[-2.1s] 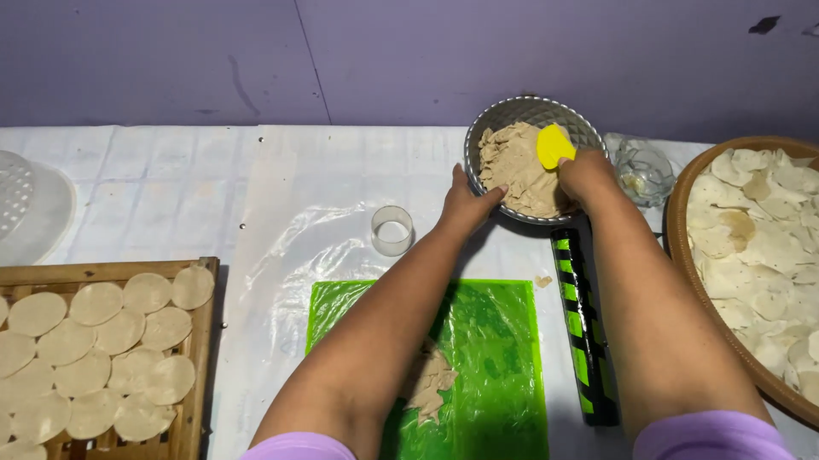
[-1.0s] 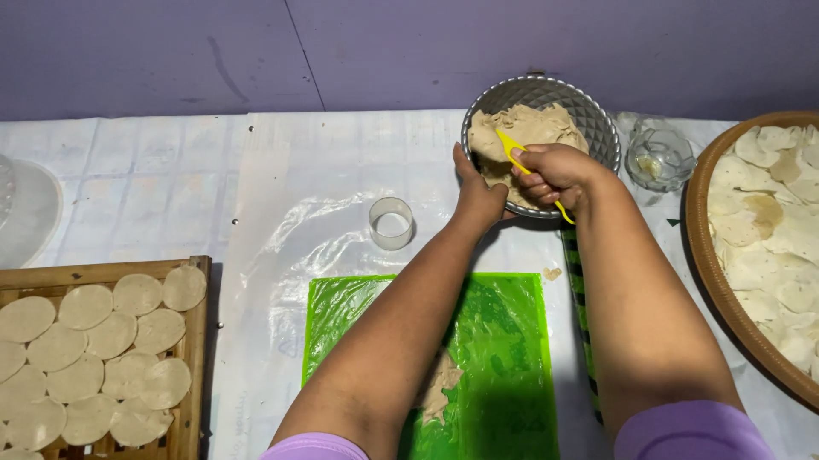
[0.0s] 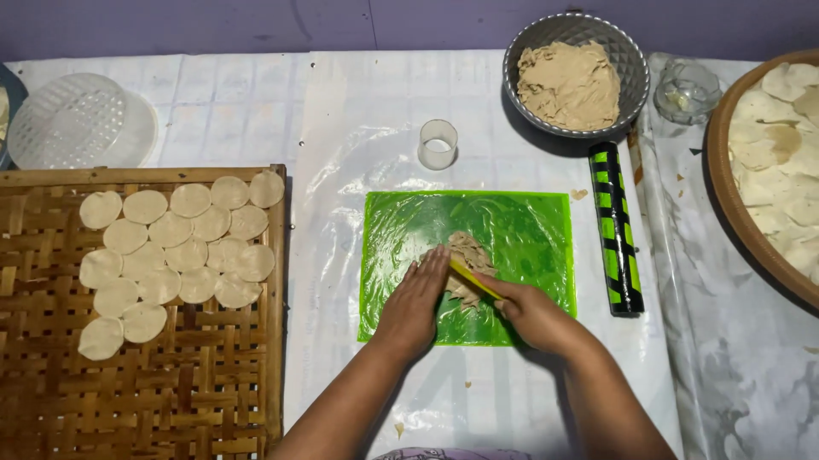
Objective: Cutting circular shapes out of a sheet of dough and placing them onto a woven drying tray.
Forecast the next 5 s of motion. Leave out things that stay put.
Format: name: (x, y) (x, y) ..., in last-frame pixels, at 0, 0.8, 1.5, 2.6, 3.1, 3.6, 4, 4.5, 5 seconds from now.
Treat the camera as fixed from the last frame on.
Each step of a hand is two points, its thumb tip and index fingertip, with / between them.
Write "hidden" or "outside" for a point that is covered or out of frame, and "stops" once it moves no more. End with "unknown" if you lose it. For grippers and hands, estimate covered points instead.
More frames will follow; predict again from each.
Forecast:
yellow plastic spatula: (477, 282) (568, 413) stops
green and black striped rolling pin: (616, 229) (622, 231) (467, 273) (468, 257) (458, 291) (462, 338) (461, 296) (458, 309) (455, 269)
beige portion of dough: (466, 268) (473, 277) (465, 283) (469, 277) (461, 270) (465, 273) (462, 267) (462, 274) (460, 287)
left hand: (424, 294)/(448, 252) (410, 269)/(407, 232) (432, 262)/(428, 231) (429, 224)/(419, 200) (433, 305)/(422, 266) (428, 346)/(416, 303) (426, 267)/(421, 238) (422, 294)/(417, 260) (413, 228)/(404, 195)
right hand: (506, 307)/(474, 276) (603, 264)/(656, 243) (487, 281)/(507, 240) (492, 215)/(512, 190) (482, 290)/(504, 249) (494, 353)/(503, 311) (490, 273)/(496, 247) (482, 302)/(504, 264) (477, 225)/(494, 200)

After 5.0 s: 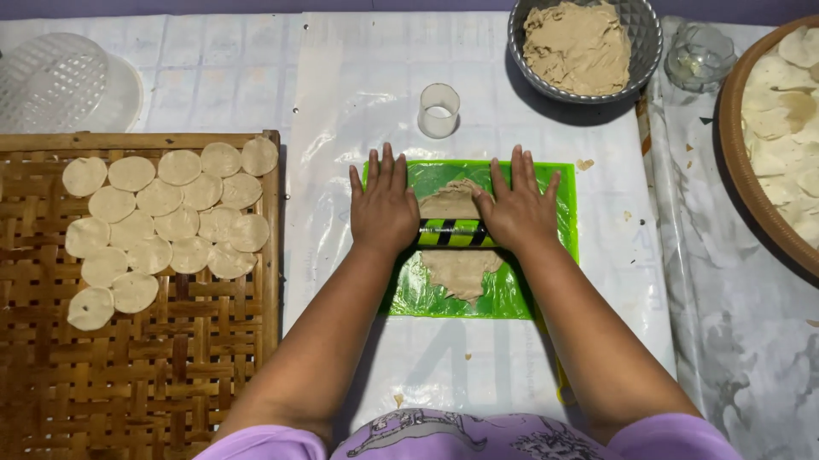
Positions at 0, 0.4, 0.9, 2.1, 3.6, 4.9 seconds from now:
green and black striped rolling pin: (453, 233) (458, 281) (453, 217) (452, 231) (452, 200) (456, 220)
beige portion of dough: (458, 252) (463, 243) (458, 241) (457, 247) (454, 219) (458, 204)
left hand: (411, 191)/(401, 158) (418, 285)/(414, 249) (416, 194)/(402, 164) (413, 258)/(402, 219) (411, 203)/(407, 170) (409, 170)/(389, 131)
right hand: (476, 188)/(494, 163) (487, 290)/(500, 255) (484, 184)/(499, 160) (485, 252)/(510, 211) (495, 223)/(493, 186) (498, 242)/(499, 206)

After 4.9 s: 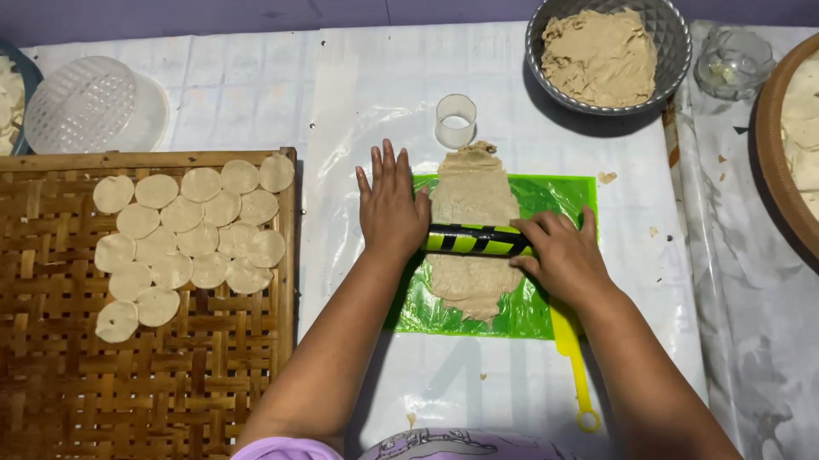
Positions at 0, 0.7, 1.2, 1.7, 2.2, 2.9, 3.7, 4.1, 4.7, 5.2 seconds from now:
green and black striped rolling pin: (471, 240) (462, 296) (463, 290) (467, 255) (576, 228) (634, 274) (463, 288) (466, 277) (477, 300) (468, 344)
beige portion of dough: (472, 224) (468, 249) (467, 258) (469, 277) (473, 262) (477, 249) (464, 240) (465, 239) (471, 246) (468, 259)
left hand: (422, 191)/(402, 152) (421, 289)/(419, 253) (426, 273)/(418, 243) (479, 367)/(468, 332) (483, 339)/(473, 329) (465, 282)/(463, 277) (422, 265)/(416, 243) (419, 246)/(415, 217) (436, 248)/(422, 209) (429, 326)/(425, 284)
right hand: (514, 262)/(515, 225) (496, 286)/(519, 250) (495, 272)/(518, 232) (503, 301)/(516, 260) (581, 304)/(613, 282) (630, 342)/(671, 331) (500, 268)/(508, 245) (499, 241)/(515, 216) (517, 246)/(531, 223) (504, 329)/(514, 288)

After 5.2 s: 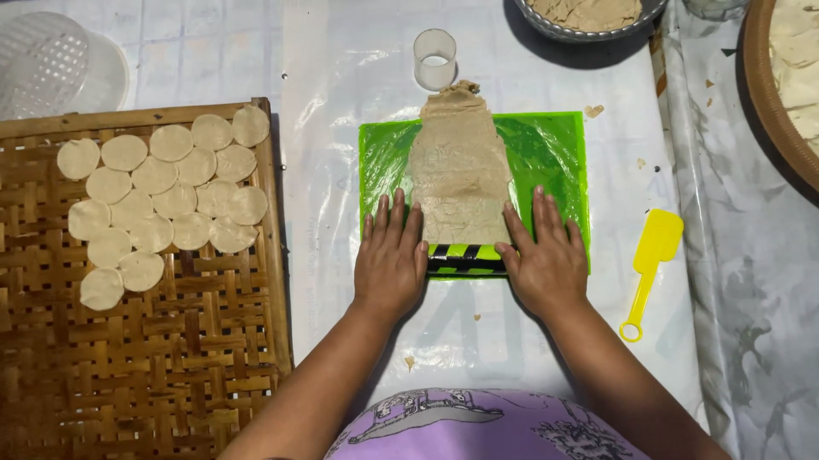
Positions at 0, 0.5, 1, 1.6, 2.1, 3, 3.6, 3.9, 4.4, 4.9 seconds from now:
green and black striped rolling pin: (463, 259) (467, 280) (466, 214) (452, 199) (453, 138) (447, 103) (454, 212) (449, 179) (452, 228) (460, 267)
beige portion of dough: (459, 176) (458, 188) (461, 184) (457, 214) (459, 187) (458, 197) (459, 179) (458, 203) (460, 192) (458, 193)
left hand: (424, 243)/(418, 204) (410, 287)/(423, 256) (426, 167)/(413, 138) (415, 201)/(402, 164) (409, 88)/(394, 61) (396, 60)/(381, 40) (414, 189)/(405, 154) (404, 114)/(383, 82) (409, 220)/(404, 188) (430, 260)/(417, 216)
right hand: (498, 242)/(506, 204) (520, 299)/(513, 256) (501, 160)/(513, 134) (486, 189)/(507, 157) (482, 78)/(496, 60) (477, 125)/(487, 85) (474, 225)/(487, 178) (477, 108)/(498, 72) (483, 229)/(505, 191) (494, 261)/(511, 219)

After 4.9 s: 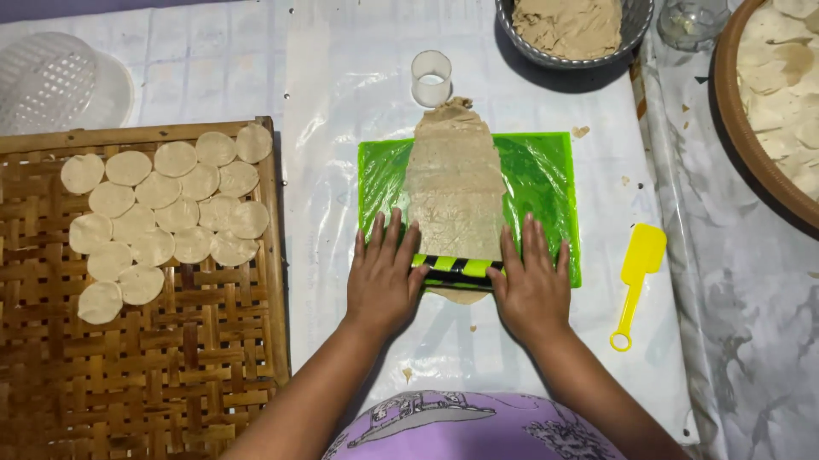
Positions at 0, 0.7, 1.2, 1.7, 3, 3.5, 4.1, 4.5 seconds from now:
yellow plastic spatula: (637, 276) (635, 242) (482, 127) (469, 122) (506, 286) (525, 311) (453, 238) (465, 200)
green and black striped rolling pin: (457, 272) (366, 159) (329, 151) stops
left hand: (428, 266)/(415, 224) (361, 237)/(323, 201) (339, 219)/(340, 197) stops
right hand: (489, 266)/(504, 227) (637, 277)/(643, 264) (484, 128)/(486, 134) (478, 119)/(471, 126) (508, 287)/(506, 290) (531, 317)/(546, 315) (464, 254)/(467, 246) (482, 210)/(483, 204)

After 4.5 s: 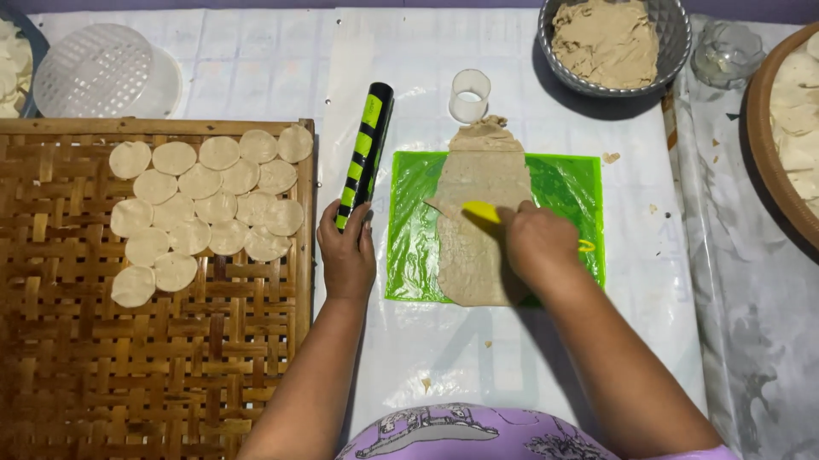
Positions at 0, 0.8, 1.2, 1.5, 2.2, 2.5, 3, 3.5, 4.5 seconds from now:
yellow plastic spatula: (493, 215) (518, 134) (485, 190) (456, 212) (605, 267) stops
green and black striped rolling pin: (363, 157) (363, 159) (361, 163) (363, 164) (391, 157) (453, 238) (439, 225) (431, 187) (420, 140)
beige portion of dough: (481, 227) (481, 227) (481, 227) (481, 227) (481, 227) (481, 229) (466, 235) (466, 227) (465, 228)
left hand: (365, 224)/(369, 204) (366, 226)/(369, 207) (364, 228)/(367, 207) (366, 229)/(369, 208) (369, 220)/(352, 194) (410, 261)/(419, 221) (410, 208)/(399, 190) (393, 123)/(383, 106) (357, 69)/(351, 47)
right hand: (512, 225)/(513, 220) (513, 130)/(534, 148) (482, 191)/(503, 204) (485, 224)/(469, 213) (599, 297)/(612, 261) (508, 266)/(498, 205) (457, 223)/(469, 186) (455, 142)/(466, 127) (455, 160)/(457, 133)

